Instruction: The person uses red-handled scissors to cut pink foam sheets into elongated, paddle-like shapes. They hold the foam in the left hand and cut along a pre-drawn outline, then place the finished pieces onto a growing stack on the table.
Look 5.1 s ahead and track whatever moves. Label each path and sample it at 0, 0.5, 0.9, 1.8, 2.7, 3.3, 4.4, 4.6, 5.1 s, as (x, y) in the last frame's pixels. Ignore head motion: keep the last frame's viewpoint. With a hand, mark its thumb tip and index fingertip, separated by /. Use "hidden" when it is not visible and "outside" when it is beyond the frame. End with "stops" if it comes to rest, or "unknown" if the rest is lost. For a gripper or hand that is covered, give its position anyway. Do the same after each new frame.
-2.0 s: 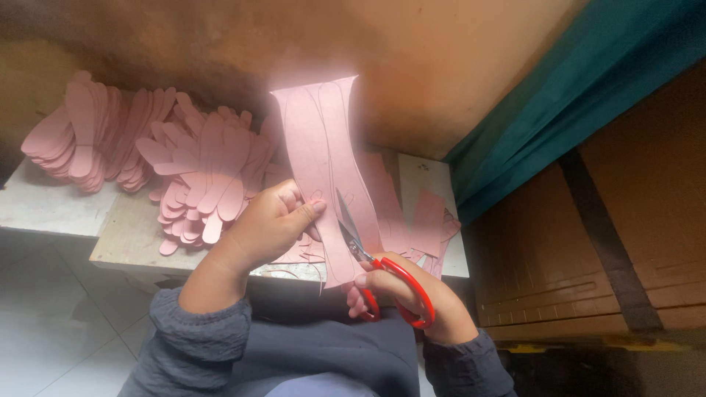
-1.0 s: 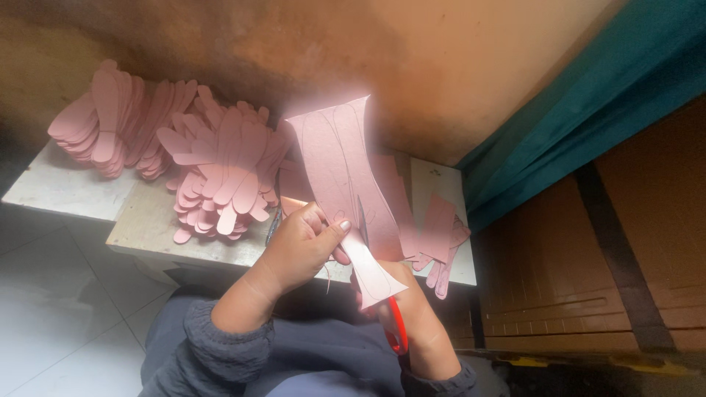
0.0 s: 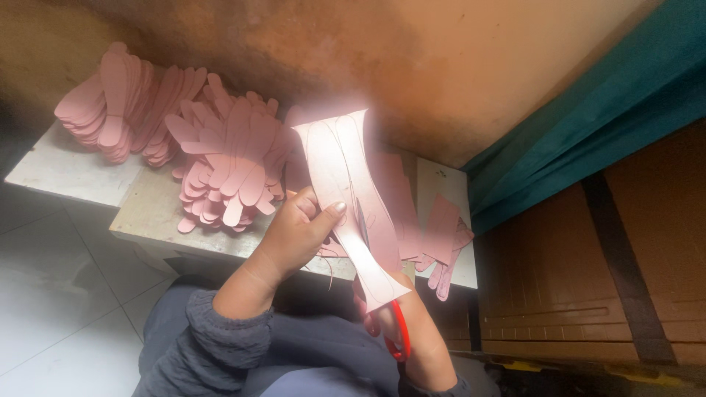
red-handled scissors: (396, 313) (401, 328) (393, 326) (378, 249) (383, 269) (378, 225) (380, 264) (387, 291) (387, 279)
pink foam piece with drawn outline: (344, 203) (354, 213) (353, 210) (360, 236) (365, 249) (366, 248) (363, 267) (362, 269) (370, 284)
left hand: (344, 209)/(348, 209) (352, 220)/(357, 216) (350, 217)/(355, 209) (358, 224)/(367, 213) (364, 236)/(372, 225) (366, 234)/(371, 229) (361, 227)/(365, 217) (359, 227)/(363, 217) (369, 241)/(375, 229)
right hand: (365, 274)/(360, 299) (372, 273)/(360, 297) (363, 278)/(358, 296) (363, 286)/(359, 296) (361, 285)/(360, 293) (363, 285)/(364, 289) (354, 300)/(354, 301) (354, 296)/(354, 299) (357, 291)/(355, 294)

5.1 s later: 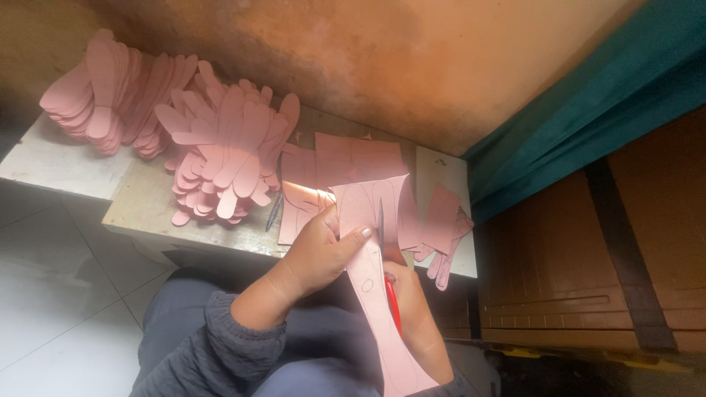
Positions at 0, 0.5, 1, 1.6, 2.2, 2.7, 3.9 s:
pink foam piece with drawn outline: (367, 276) (366, 276) (361, 287) (355, 284) (361, 292) (355, 294) (346, 303)
left hand: (367, 232)/(372, 220) (366, 231)/(372, 220) (369, 242)/(378, 225) (362, 217)/(362, 220) (365, 219)/(371, 220) (362, 221)/(363, 228) (370, 239)/(376, 243)
right hand: (355, 282)/(353, 286) (364, 281)/(360, 285) (368, 279)/(364, 285) (370, 281)/(363, 284) (363, 272)/(356, 270) (371, 276)/(361, 275) (374, 277)/(371, 285)

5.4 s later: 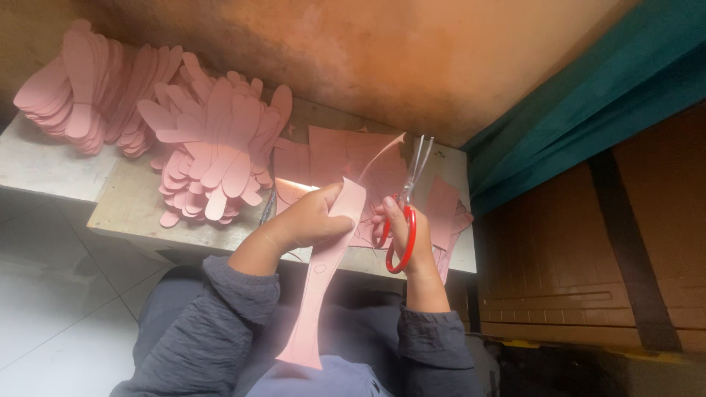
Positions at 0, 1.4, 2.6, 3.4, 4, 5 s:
red-handled scissors: (405, 201) (369, 253) (369, 248) stops
pink foam piece with drawn outline: (321, 266) (263, 170) (271, 217) (259, 186) (256, 193) (260, 200)
left hand: (351, 221)/(363, 203) (347, 208)/(359, 207) (359, 214)/(366, 220) (347, 210)/(357, 207) stops
right hand: (389, 199)/(379, 209) (343, 265)/(341, 262) (355, 255)/(346, 240) (349, 266)/(344, 264) (352, 263)/(350, 271) (352, 261)/(349, 267)

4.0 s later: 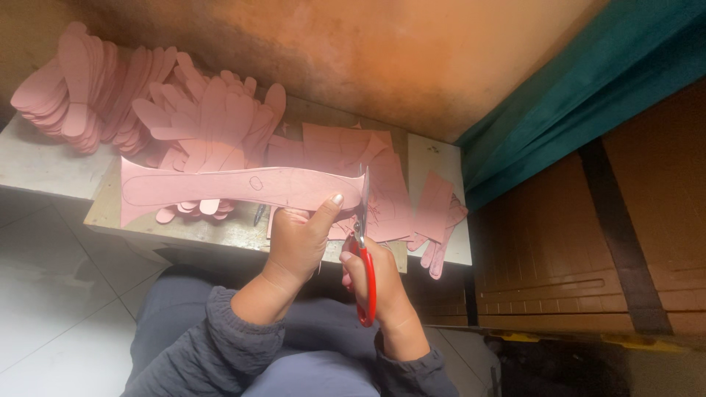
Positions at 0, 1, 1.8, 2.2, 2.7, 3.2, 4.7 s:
red-handled scissors: (360, 238) (358, 239) (354, 243) (360, 242) (362, 246) (341, 250) (357, 255)
pink foam piece with drawn outline: (249, 185) (253, 192) (254, 158) (277, 152) (277, 151) (266, 140) (302, 136)
left hand: (337, 201)/(347, 197) (340, 202)/(348, 202) (332, 193)/(338, 186) (349, 207)/(353, 202) (345, 208)/(353, 205) (310, 180)/(306, 172) (331, 198)/(322, 199)
right hand: (346, 254)/(344, 262) (346, 252)/(343, 258) (342, 252)/(343, 261) (345, 255)/(341, 246) (347, 259)/(346, 261) (324, 263)/(331, 267) (342, 262)/(344, 271)

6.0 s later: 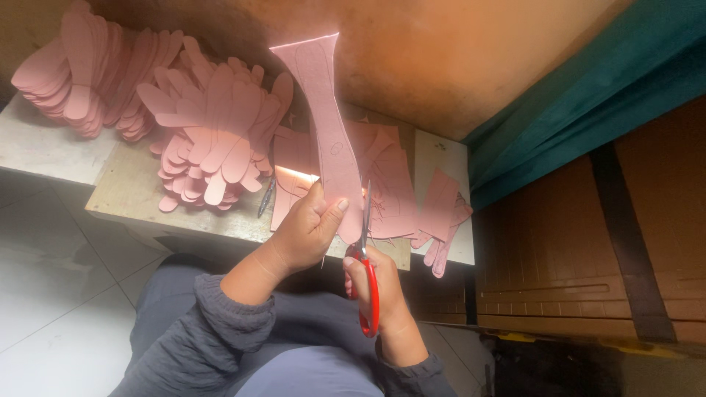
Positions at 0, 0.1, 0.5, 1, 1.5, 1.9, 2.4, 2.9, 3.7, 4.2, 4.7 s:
red-handled scissors: (363, 253) (363, 253) (363, 250) (364, 248) (397, 232) (361, 249) (353, 262) (348, 259) (348, 269) stops
pink foam piece with drawn outline: (332, 141) (330, 140) (339, 147) (336, 150) (352, 163) (313, 189) (306, 212) (316, 201) stops
left hand: (344, 204)/(348, 189) (342, 204)/(347, 190) (346, 209)/(355, 193) (346, 208)/(356, 192) (347, 214)/(359, 195) (311, 178)/(322, 182) (297, 171)/(306, 177) (316, 191)/(320, 183) stops
right hand: (347, 259)/(348, 271) (346, 260)/(347, 273) (348, 257)/(346, 267) (353, 256)/(351, 273) (360, 242)/(364, 235) (332, 263)/(338, 264) (329, 289)/(333, 284) (333, 282)/(333, 274) (337, 288)/(330, 278) (344, 286)/(344, 290) (341, 281)/(338, 285)

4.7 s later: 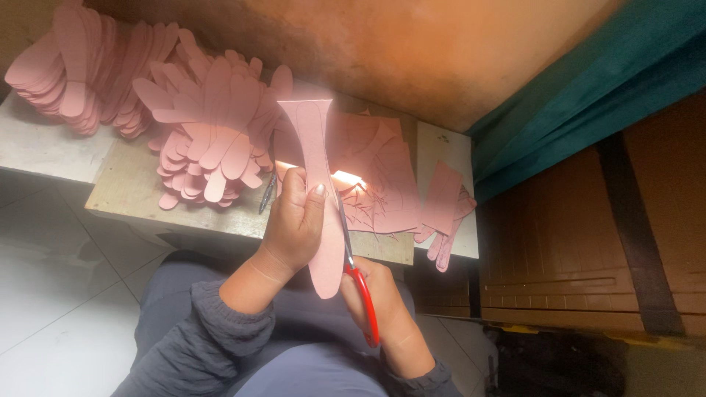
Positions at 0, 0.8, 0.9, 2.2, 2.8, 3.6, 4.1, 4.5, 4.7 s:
red-handled scissors: (350, 262) (357, 264) (357, 262) (359, 262) (364, 269) (376, 284) (373, 290) (358, 220) (357, 219)
pink foam piece with drawn outline: (321, 196) (336, 211) (335, 210) (333, 220) (342, 235) (351, 241) (342, 239) (352, 259) (352, 259)
left hand: (319, 189)/(317, 180) (333, 197)/(335, 188) (332, 197)/(334, 188) (325, 188)/(330, 193) (335, 197)/(342, 196) (343, 202)/(353, 191) (331, 199)/(343, 197) (338, 200)/(341, 204) (336, 200)/(343, 193)
right hand: (344, 278)/(341, 281) (342, 270)/(341, 282) (341, 269)/(337, 277) (342, 270)/(336, 272) (342, 271)/(338, 275) (352, 263)/(340, 271) (344, 269)/(338, 276) (343, 270)/(336, 265) (345, 269)/(335, 266)

